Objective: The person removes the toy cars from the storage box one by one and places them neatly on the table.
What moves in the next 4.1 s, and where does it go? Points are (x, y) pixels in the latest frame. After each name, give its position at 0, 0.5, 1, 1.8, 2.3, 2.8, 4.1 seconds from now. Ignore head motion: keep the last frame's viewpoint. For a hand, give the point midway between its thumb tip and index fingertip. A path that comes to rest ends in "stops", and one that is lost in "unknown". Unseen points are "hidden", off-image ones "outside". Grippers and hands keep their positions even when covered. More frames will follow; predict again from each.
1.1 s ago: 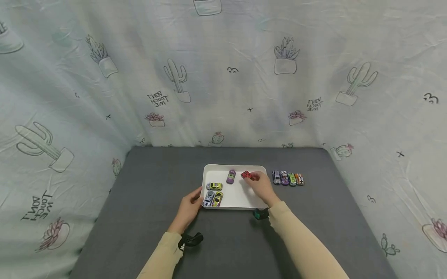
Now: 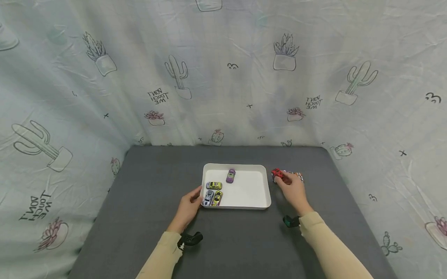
red toy car: (280, 175) (301, 174) (310, 176) (308, 177) stops
right hand: (277, 175) (300, 174) (311, 177) (310, 179) (310, 179) (311, 177) (272, 164)

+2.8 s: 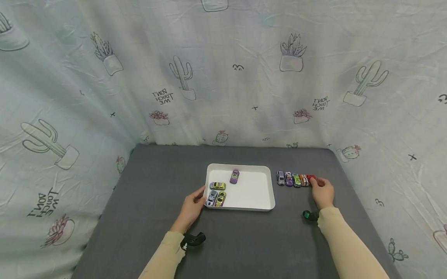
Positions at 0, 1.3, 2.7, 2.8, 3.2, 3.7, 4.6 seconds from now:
right hand: (317, 179) (277, 165) (238, 176) (237, 176) (234, 177) (233, 178) (235, 182)

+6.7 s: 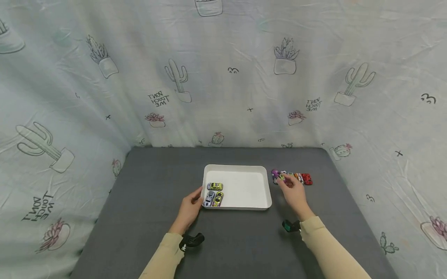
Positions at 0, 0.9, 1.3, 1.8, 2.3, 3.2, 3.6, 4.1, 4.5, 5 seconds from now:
purple and green toy car: (280, 176) (310, 174) (317, 176) (317, 176) (317, 178) stops
right hand: (279, 178) (309, 174) (317, 176) (319, 178) (319, 179) (319, 181) (320, 180) (314, 169) (296, 166) (274, 171)

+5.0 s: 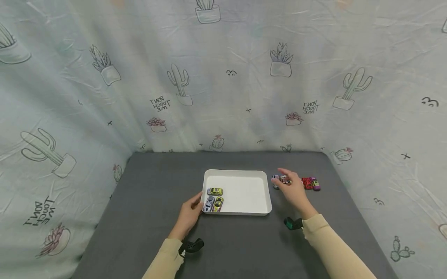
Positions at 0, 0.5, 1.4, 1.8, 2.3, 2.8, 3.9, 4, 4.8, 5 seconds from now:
yellow and black toy car: (218, 204) (218, 204) (218, 204) (218, 204) (218, 204) (219, 204) (229, 196) (234, 191) (267, 181) (274, 182)
right hand: (274, 175) (246, 185) (218, 198) (216, 200) (216, 203) (216, 205) (227, 199) (231, 194) (264, 182) (272, 183)

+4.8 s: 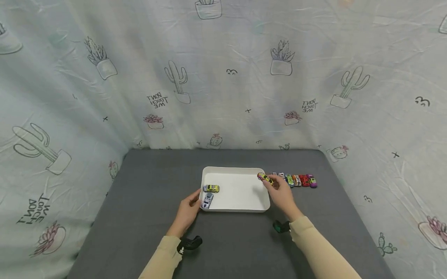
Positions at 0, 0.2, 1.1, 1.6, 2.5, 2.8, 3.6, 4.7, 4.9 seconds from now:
yellow and black toy car: (266, 179) (273, 180) (280, 191) (278, 192) (278, 192) (278, 193) hidden (278, 194) (278, 194)
right hand: (264, 180) (271, 181) (280, 193) (278, 195) (277, 196) (277, 197) (272, 181) (234, 180) (230, 181)

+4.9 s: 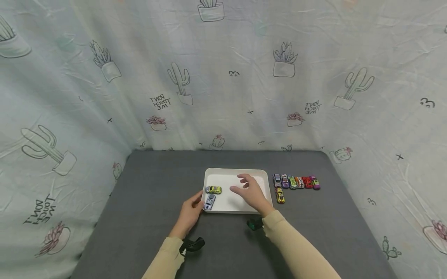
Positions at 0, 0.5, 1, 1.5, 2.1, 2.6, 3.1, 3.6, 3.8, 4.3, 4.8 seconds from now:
yellow-green and silver toy car: (214, 189) (214, 189) (214, 189) (214, 189) (215, 189) (216, 190) (220, 186) (234, 177) (240, 178) (258, 178) (276, 181)
right hand: (232, 183) (219, 186) (214, 189) (213, 190) (215, 192) (214, 193) (218, 189) (233, 181) (238, 181) (256, 181) (274, 184)

